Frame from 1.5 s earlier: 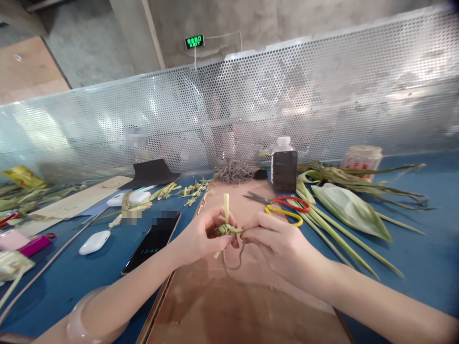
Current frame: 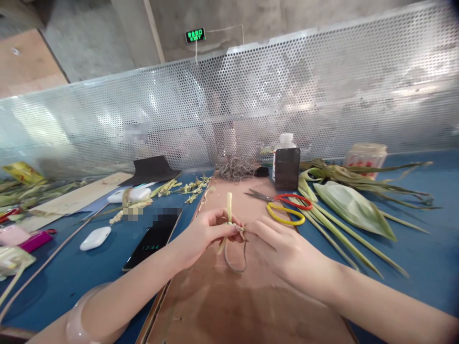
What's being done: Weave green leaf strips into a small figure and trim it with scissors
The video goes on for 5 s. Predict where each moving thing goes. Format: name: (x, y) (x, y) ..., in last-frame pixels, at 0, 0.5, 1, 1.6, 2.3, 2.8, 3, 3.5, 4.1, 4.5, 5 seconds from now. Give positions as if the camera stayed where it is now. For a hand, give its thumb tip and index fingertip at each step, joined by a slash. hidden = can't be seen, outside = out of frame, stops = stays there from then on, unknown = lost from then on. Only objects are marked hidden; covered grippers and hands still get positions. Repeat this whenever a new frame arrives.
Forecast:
woven green leaf figure: (229, 227) (230, 230) (233, 232) (237, 241) (237, 245) (229, 225) stops
short gray string: (241, 259) (239, 260) (244, 251) (251, 244) (254, 251) (244, 242) (245, 240) (245, 250) (241, 234) (243, 235) (247, 231)
left hand: (240, 228)/(238, 226) (243, 231)/(242, 231) (246, 237)/(240, 232) (248, 253)/(252, 244) (247, 254)/(250, 251) (235, 220)/(234, 218) (235, 217)/(234, 216) (236, 218)/(236, 218) (237, 219)/(237, 218) (238, 223)/(238, 221) (238, 224)/(239, 219)
right hand: (254, 238)/(250, 254) (251, 242)/(251, 255) (255, 231)/(254, 239) (262, 246)/(270, 256) (257, 250)/(264, 261) (248, 238)/(242, 226) (251, 226)/(247, 221) (236, 233)/(237, 245) (236, 232)/(238, 232) (237, 237)/(234, 211) (244, 230)/(234, 232)

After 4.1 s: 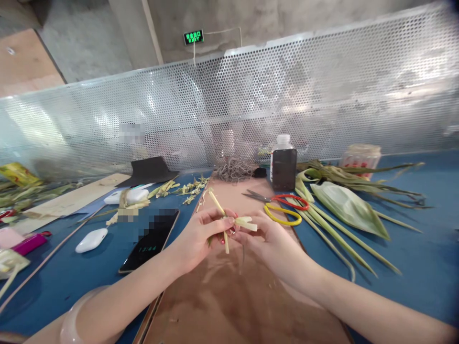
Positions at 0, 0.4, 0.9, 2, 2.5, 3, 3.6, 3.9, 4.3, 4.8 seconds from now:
woven green leaf figure: (228, 227) (230, 229) (229, 226) (230, 233) (231, 234) (233, 232) (231, 237) (230, 237) (235, 241) (232, 236)
short gray string: (238, 235) (241, 235) (244, 231) (243, 229) (241, 232) (244, 235) (251, 243) (247, 238) (244, 237) (241, 232)
left hand: (234, 220)/(234, 219) (236, 224)/(236, 222) (235, 224)/(237, 219) (234, 226)/(238, 218) (236, 234)/(239, 221) (235, 232)/(224, 187) (247, 249)/(254, 247) (242, 237)/(245, 243) (238, 227)/(236, 237) (234, 219)/(231, 230)
right hand: (234, 233)/(236, 233) (234, 238)/(232, 212) (241, 231)/(232, 233) (250, 237)/(250, 255) (254, 242)/(249, 255) (251, 243)/(243, 260) (245, 245)/(253, 261) (246, 241)/(248, 261) (246, 240)/(253, 262) (246, 235)/(249, 251)

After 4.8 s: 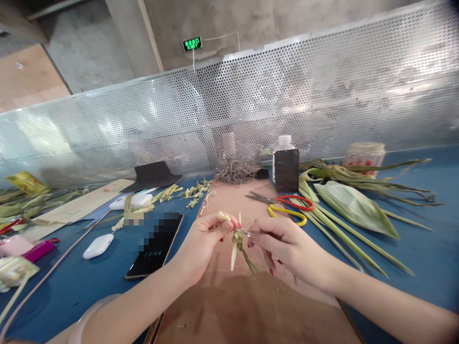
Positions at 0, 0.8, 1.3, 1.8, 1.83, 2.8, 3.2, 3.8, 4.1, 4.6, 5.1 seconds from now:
woven green leaf figure: (237, 239) (242, 239) (242, 237) (243, 240) (243, 240) (246, 230) (247, 233) (245, 238) stops
right hand: (252, 237)/(255, 253) (256, 241)/(263, 257) (257, 237)/(269, 254) (260, 247)/(264, 258) (260, 247)/(265, 259) (262, 238)/(261, 251) (262, 237)/(261, 250) (260, 244)/(259, 257) (260, 248)/(261, 260) (258, 242)/(258, 256) (260, 239)/(258, 252)

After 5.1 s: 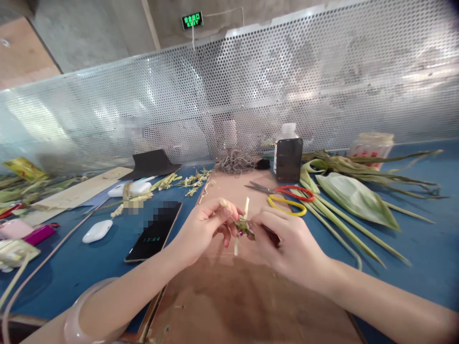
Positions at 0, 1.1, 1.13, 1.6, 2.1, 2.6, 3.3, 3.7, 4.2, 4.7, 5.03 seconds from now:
woven green leaf figure: (242, 226) (240, 231) (239, 231) (239, 231) (240, 231) (243, 229) (246, 227) (244, 226) (240, 224) (235, 216) (230, 210)
short gray string: (249, 222) (245, 221) (245, 221) (245, 222) (247, 224) (249, 225) (250, 226) (249, 223) (246, 220) (245, 214) (244, 208)
left hand: (234, 207)/(234, 225) (237, 213)/(237, 227) (237, 213)/(237, 227) (237, 215)/(239, 228) (238, 212)/(237, 224) (234, 208)/(232, 226) (235, 210)/(239, 220) (239, 214)/(236, 220) (234, 210)/(235, 217) (229, 204)/(229, 212) (226, 200)/(226, 206)
right hand: (257, 227)/(255, 240) (256, 220)/(255, 235) (256, 220)/(256, 235) (256, 223)/(257, 235) (255, 228)/(262, 242) (258, 231)/(265, 243) (256, 225)/(260, 238) (254, 225)/(258, 237) (251, 220)/(251, 234) (260, 216)/(251, 196) (261, 215)/(255, 224)

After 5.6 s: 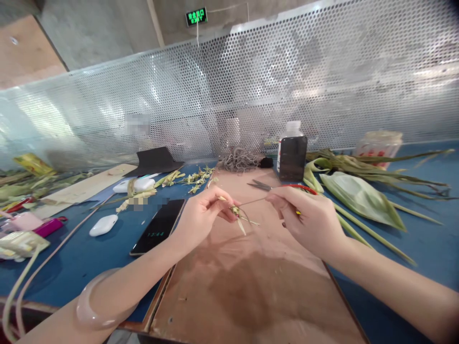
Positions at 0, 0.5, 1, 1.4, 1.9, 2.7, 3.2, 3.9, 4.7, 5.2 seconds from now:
woven green leaf figure: (235, 210) (237, 216) (236, 215) (234, 216) (234, 215) (235, 218) (235, 217) (238, 220) (239, 226) (237, 226)
short gray string: (252, 202) (244, 209) (244, 213) (240, 213) (240, 212) (237, 211) (237, 212) (240, 214) stops
left hand: (230, 200)/(232, 205) (233, 201)/(230, 208) (236, 201)/(230, 209) (235, 201)/(231, 209) (233, 201)/(231, 209) (235, 202)/(234, 210) (236, 203)/(233, 211) (238, 205)/(235, 214) (240, 210)/(235, 219) (242, 211)/(238, 219)
right hand: (274, 196)/(266, 202) (260, 197)/(254, 191) (253, 222)/(239, 219) (250, 223)/(239, 225) (249, 226)/(237, 223) (251, 224)/(238, 226) (253, 225)/(239, 228) (257, 223)/(242, 228) (255, 225)/(242, 233) (252, 227)/(241, 237)

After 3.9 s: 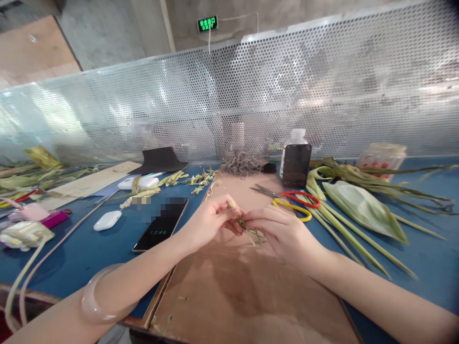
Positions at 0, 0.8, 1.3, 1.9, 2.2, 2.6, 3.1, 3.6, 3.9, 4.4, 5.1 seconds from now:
woven green leaf figure: (242, 223) (242, 228) (240, 229) (245, 235) (246, 237) (247, 239) (249, 239) (250, 237) (247, 238) (249, 237) (244, 226)
short gray string: (244, 217) (244, 222) (243, 220) (249, 227) (255, 234) (257, 236) (259, 234) (259, 228) (258, 227) (259, 226) (251, 220)
left hand: (242, 208)/(239, 217) (244, 212)/(239, 222) (246, 214)/(242, 222) (246, 220)/(245, 225) (249, 223)/(247, 228) (250, 226)/(247, 230) (251, 229)/(251, 230) (249, 227)/(249, 229) (253, 225)/(250, 231) (252, 228)/(252, 231) (248, 213)/(245, 217)
right hand: (260, 227)/(245, 231) (258, 228)/(245, 235) (255, 230)/(244, 240) (257, 233)/(247, 241) (258, 233)/(250, 240) (259, 233)/(249, 239) (262, 234)/(253, 239) (265, 231)/(253, 235) (265, 230)/(250, 232) (266, 229)/(251, 228) (264, 224)/(239, 211)

